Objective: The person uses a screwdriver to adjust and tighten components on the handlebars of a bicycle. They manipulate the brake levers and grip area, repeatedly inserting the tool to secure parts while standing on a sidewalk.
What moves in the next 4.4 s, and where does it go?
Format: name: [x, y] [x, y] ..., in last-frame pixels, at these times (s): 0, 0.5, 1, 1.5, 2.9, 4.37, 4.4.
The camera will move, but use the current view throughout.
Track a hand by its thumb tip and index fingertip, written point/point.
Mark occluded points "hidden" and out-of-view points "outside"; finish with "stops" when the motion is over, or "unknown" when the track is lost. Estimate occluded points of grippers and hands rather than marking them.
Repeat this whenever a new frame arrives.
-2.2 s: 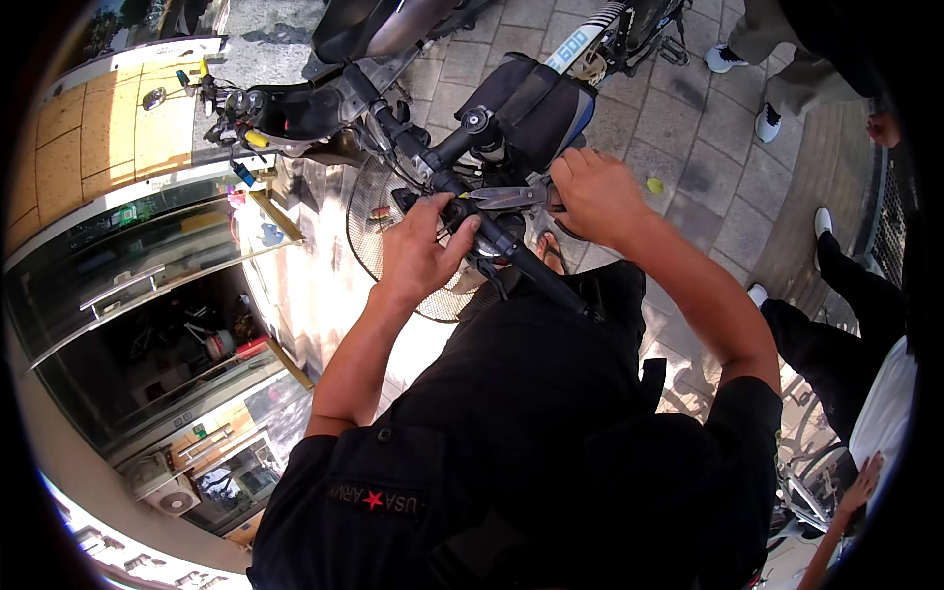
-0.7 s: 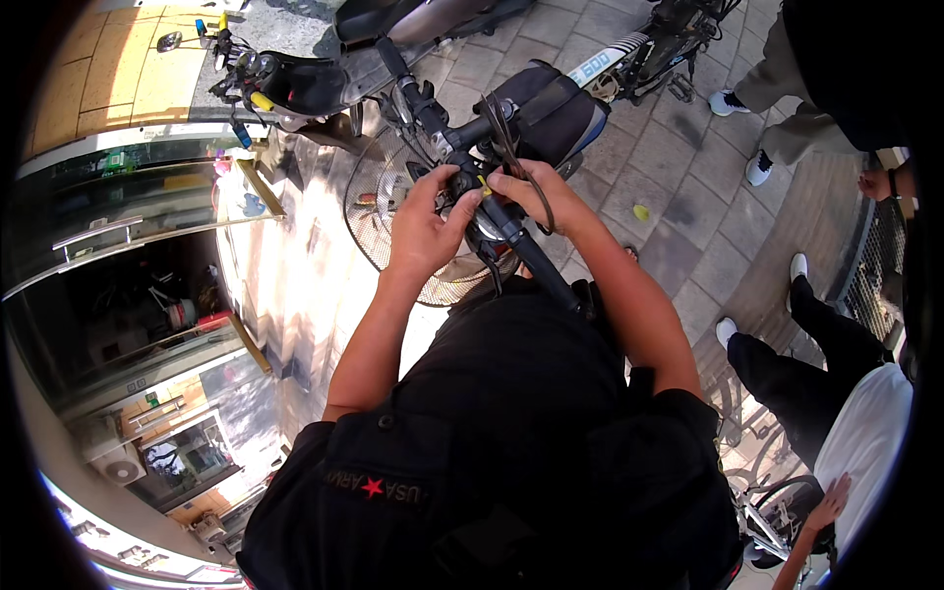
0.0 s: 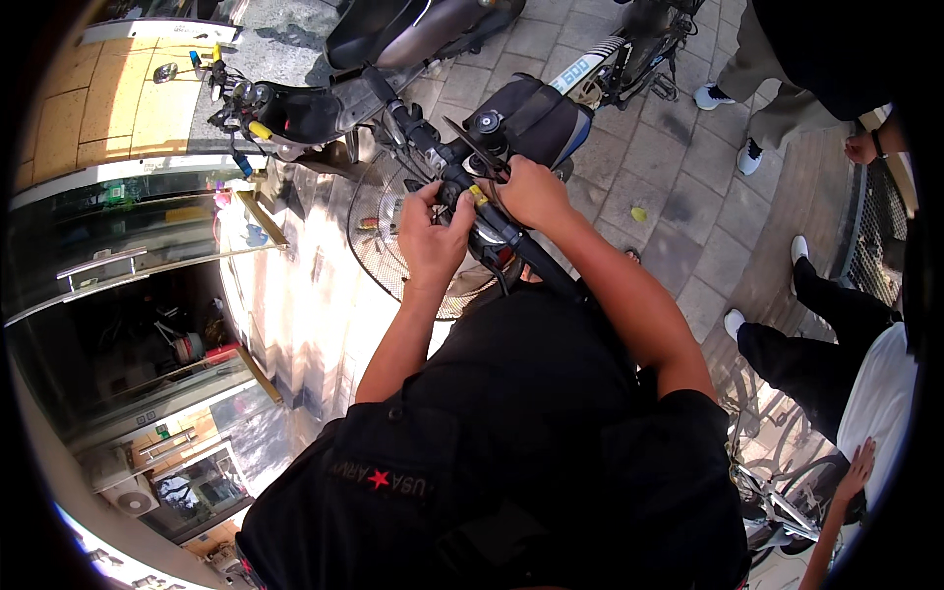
black-handled scissors: [484, 156] [496, 156] [510, 149] [493, 159] [486, 161] [509, 154] [508, 152]
small black plastic mount: [447, 198] [450, 199] [445, 188] [430, 186] [444, 200] [435, 190] [434, 189]
left hand: [471, 198]/[442, 189] [471, 198]/[445, 184] [459, 184]/[431, 183] [453, 183]/[426, 182] [454, 209]/[437, 185] [451, 200]/[441, 173] [451, 200]/[441, 173]
right hand: [483, 186]/[512, 180] [488, 189]/[517, 179] [498, 188]/[492, 178] [495, 199]/[481, 188] [479, 210]/[487, 194] [495, 193]/[491, 187] [493, 192]/[490, 186]

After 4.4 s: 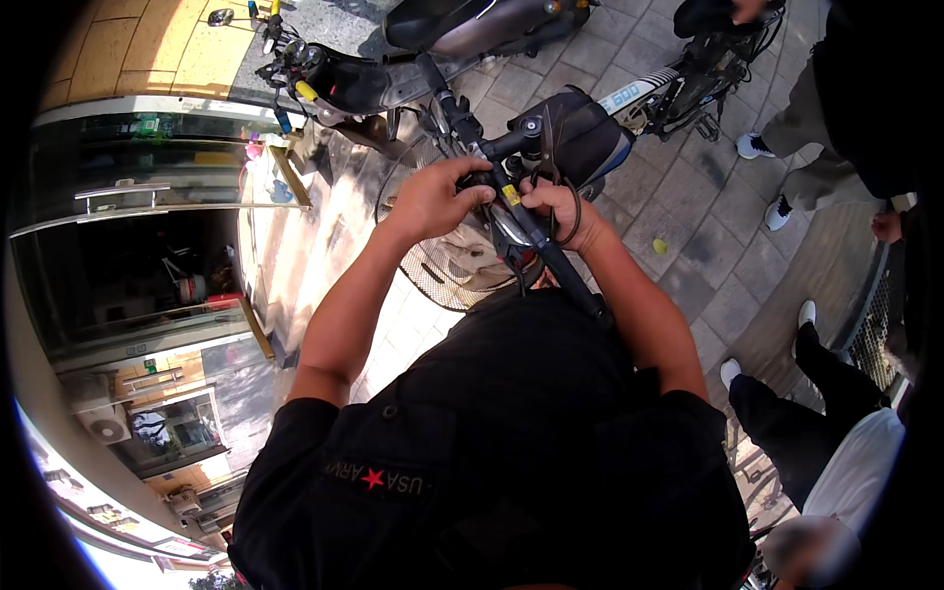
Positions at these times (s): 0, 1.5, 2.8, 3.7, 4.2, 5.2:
black-handled scissors: [550, 161] [522, 150] [503, 221] [598, 227] [545, 213] [547, 184]
small black plastic mount: [472, 181] hidden hidden [499, 172] [478, 165] [483, 159]
left hand: [487, 195]/[482, 167] [503, 194]/[512, 191] [520, 206]/[529, 204] [505, 193]/[492, 170] [491, 184]/[478, 161] [486, 182]/[491, 154]
right hand: [529, 196]/[526, 189] [505, 180]/[526, 168] [523, 221]/[499, 189] [603, 255]/[638, 241] [579, 236]/[583, 217] [583, 202]/[594, 179]

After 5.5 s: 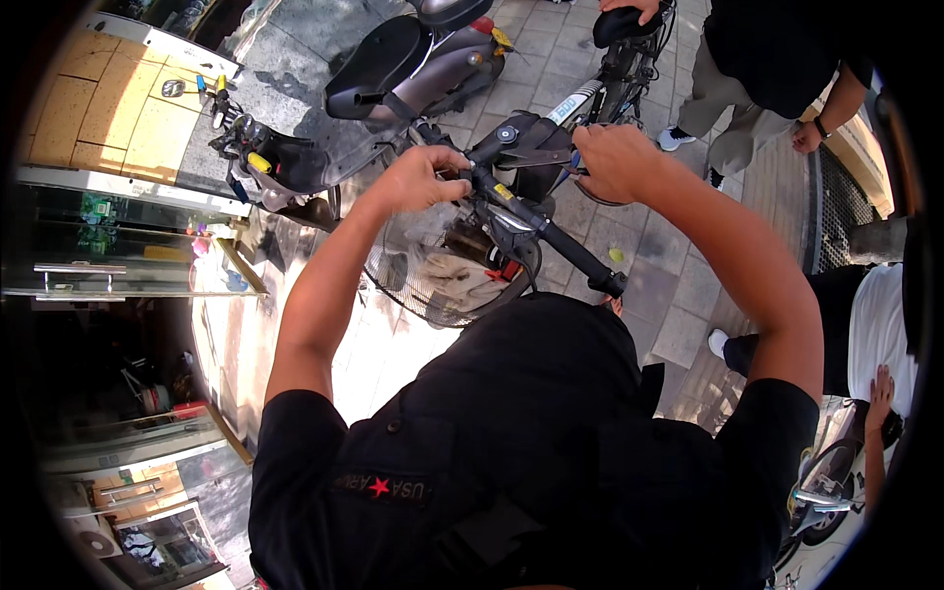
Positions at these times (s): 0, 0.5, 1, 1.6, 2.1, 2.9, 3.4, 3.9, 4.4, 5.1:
black-handled scissors: [565, 158] [562, 178] [643, 218] [488, 268] [381, 304] hidden hidden hidden hidden hidden
bicycle with wire basket: [516, 155] [516, 155] [516, 155] [516, 155] [516, 155] [516, 155] [516, 173] [515, 174] [503, 172] [512, 170]
silver hex key: hidden hidden [449, 282] [393, 305] [378, 342] [363, 383] [377, 351] hidden hidden hidden
small black plastic mount: [453, 174] [435, 220] [416, 275] [359, 313] [353, 340] [346, 370] hidden hidden hidden hidden
black handlebar bar end: hidden hidden hidden hidden hidden [621, 276] [633, 250] [636, 258] [608, 265] [614, 251]
left hand: [466, 186]/[465, 172] [429, 154]/[439, 149] [416, 231]/[437, 226] [345, 281]/[363, 266] [384, 309]/[398, 304] [340, 332]/[350, 333] [371, 299]/[380, 295] [510, 229]/[517, 194] [480, 191]/[488, 179] [475, 182]/[484, 169]
right hand: [583, 174]/[592, 149] [575, 202]/[596, 190] [626, 226]/[636, 244] [495, 292]/[518, 279] [396, 333]/[403, 316] [658, 271]/[650, 282] [649, 227]/[625, 225] [664, 219]/[630, 227] [641, 223]/[618, 216] [632, 201]/[602, 208]

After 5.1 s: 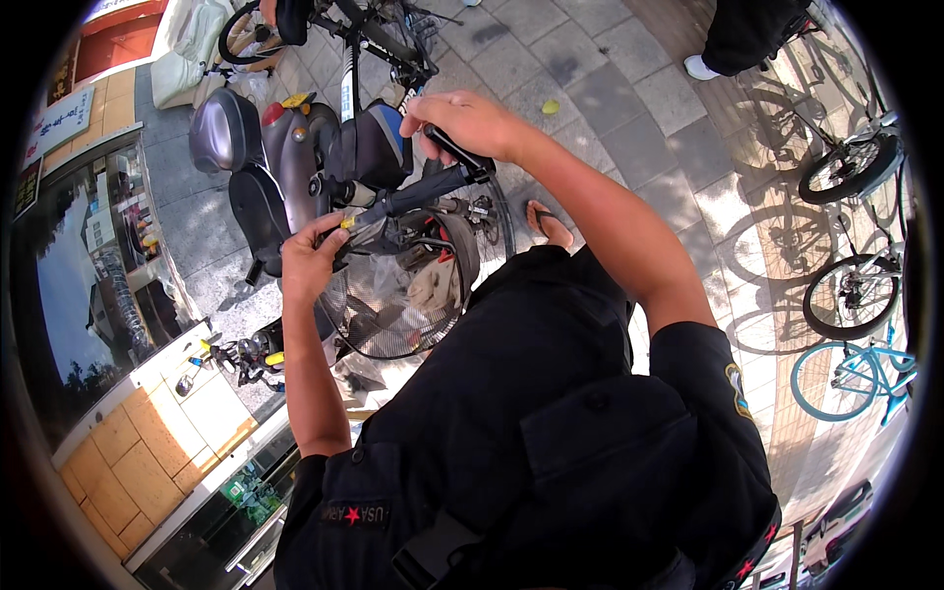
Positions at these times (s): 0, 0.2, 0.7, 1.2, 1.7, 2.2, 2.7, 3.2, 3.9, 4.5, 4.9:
bicycle with wire basket: [376, 177] [375, 174] [371, 174] [376, 174] [367, 172] [372, 172] [377, 173] [366, 180] [362, 185] [353, 191] [367, 184]
silver hex key: hidden hidden hidden hidden hidden hidden hidden [459, 247] [515, 253] [566, 237] [529, 122]
small black plastic mount: hidden hidden hidden hidden hidden hidden hidden [444, 278] [485, 240] [528, 231] [483, 243]
black handlebar bar end: [457, 150] [462, 149] [488, 180] [478, 160] [476, 161] [476, 161] [485, 191] [494, 193] [486, 198] [515, 188] [486, 176]
left hand: [344, 232]/[341, 215] [344, 229]/[342, 212] [401, 234]/[384, 202] [359, 220]/[356, 209] [353, 226]/[351, 213] [356, 223]/[354, 212] [354, 218]/[349, 203] [433, 198]/[487, 225] [485, 173]/[507, 171] [517, 161]/[544, 166] [499, 183]/[511, 189]
right hand: [411, 106]/[411, 137] [422, 114]/[421, 149] [456, 178]/[472, 167] [502, 144]/[481, 142] [452, 69]/[443, 77] [513, 136]/[497, 110] [487, 169]/[488, 153] [500, 156]/[500, 168] [526, 213]/[516, 213] [565, 253]/[587, 265] [528, 144]/[516, 145]

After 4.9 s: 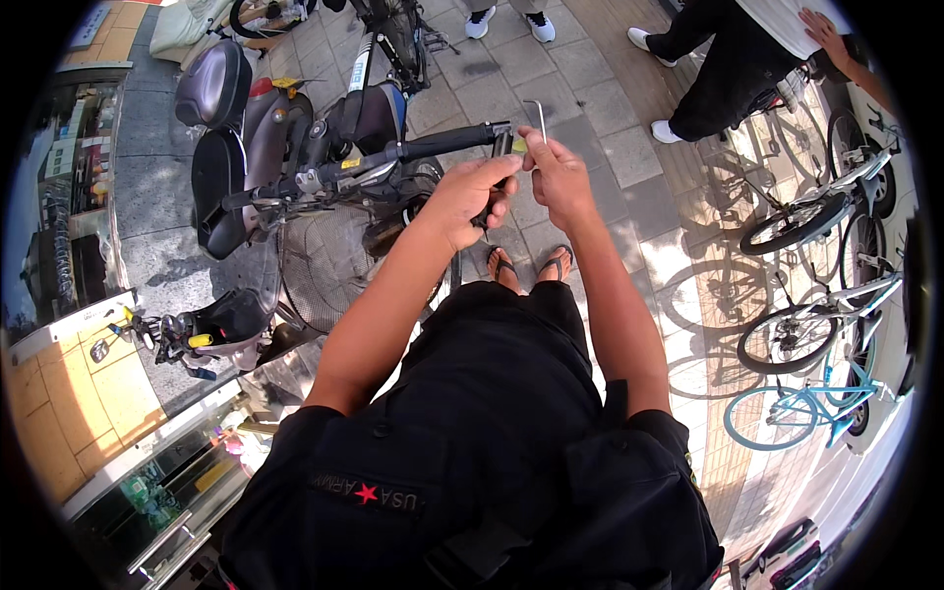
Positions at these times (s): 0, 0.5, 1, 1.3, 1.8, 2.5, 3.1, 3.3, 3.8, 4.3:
bicycle with wire basket: [369, 147] [413, 160] [441, 172] [448, 181] [444, 184] [435, 183] [425, 177] [420, 174] [375, 146] [351, 140]
silver hex key: [540, 121] [511, 119] [513, 165] [498, 148] [460, 218] [449, 215] [436, 197] [440, 203] [532, 174] hidden
black handlebar bar end: [501, 150] [487, 155] [471, 139] [467, 135] [460, 126] [460, 116] [470, 123] [475, 124] [475, 147] [490, 152]
left hand: [513, 158]/[517, 170] [499, 172]/[508, 128] [482, 157]/[491, 130] [477, 153]/[486, 125] [472, 139]/[475, 119] [473, 123]/[469, 116] [480, 135]/[480, 122] [486, 137]/[485, 125] [487, 161]/[481, 141] [501, 169]/[501, 141]
right hand: [537, 138]/[521, 140] [507, 131]/[490, 147] [513, 178]/[507, 166] [507, 152]/[486, 149] [485, 154]/[471, 154] [486, 161]/[467, 156] [486, 162]/[461, 154] [488, 162]/[465, 157] [575, 175]/[556, 170] [485, 85]/[464, 96]

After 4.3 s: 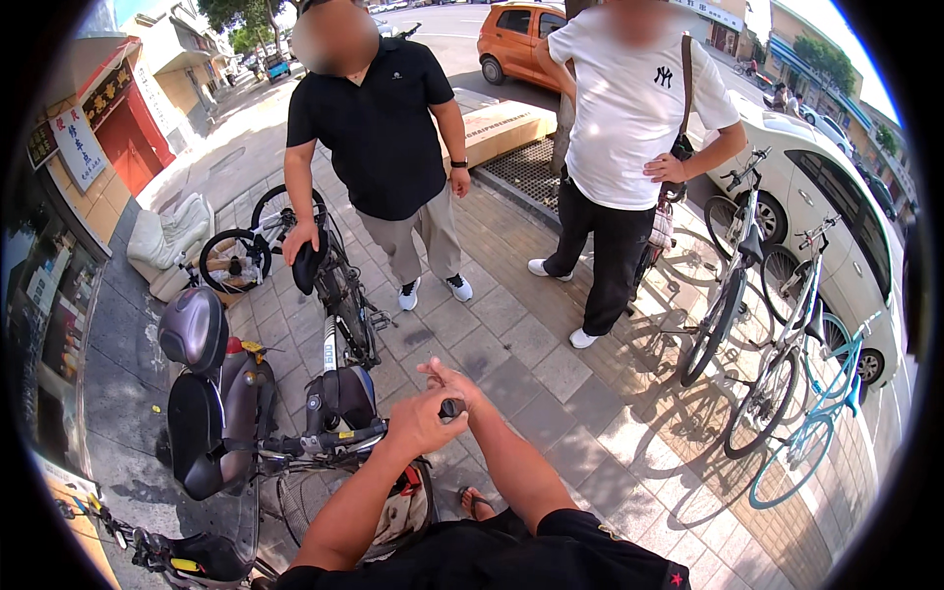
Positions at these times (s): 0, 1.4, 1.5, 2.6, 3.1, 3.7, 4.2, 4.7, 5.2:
bicycle with wire basket: [347, 410] [360, 411] [364, 415] [352, 414] [330, 425] [343, 419] [341, 406] [349, 399] [336, 418]
silver hex key: hidden hidden hidden [472, 466] hidden hidden [505, 373] [475, 365] [440, 355]
small black plastic mount: hidden hidden hidden hidden hidden hidden hidden [475, 390] [418, 375]
left hand: [462, 419]/[457, 399] [456, 420]/[454, 400] [455, 419]/[454, 399] [465, 416]/[458, 397] [476, 395]/[461, 400] [467, 397]/[445, 404] [436, 418]/[429, 422] [441, 416]/[431, 398] [463, 396]/[452, 422]
right hand: [433, 359]/[418, 370] [436, 423]/[417, 426] [441, 422]/[420, 427] [466, 412]/[468, 428] [467, 391]/[448, 405] [455, 387]/[466, 400] [463, 378]/[468, 390] [488, 393]/[479, 406] [417, 381]/[420, 390]

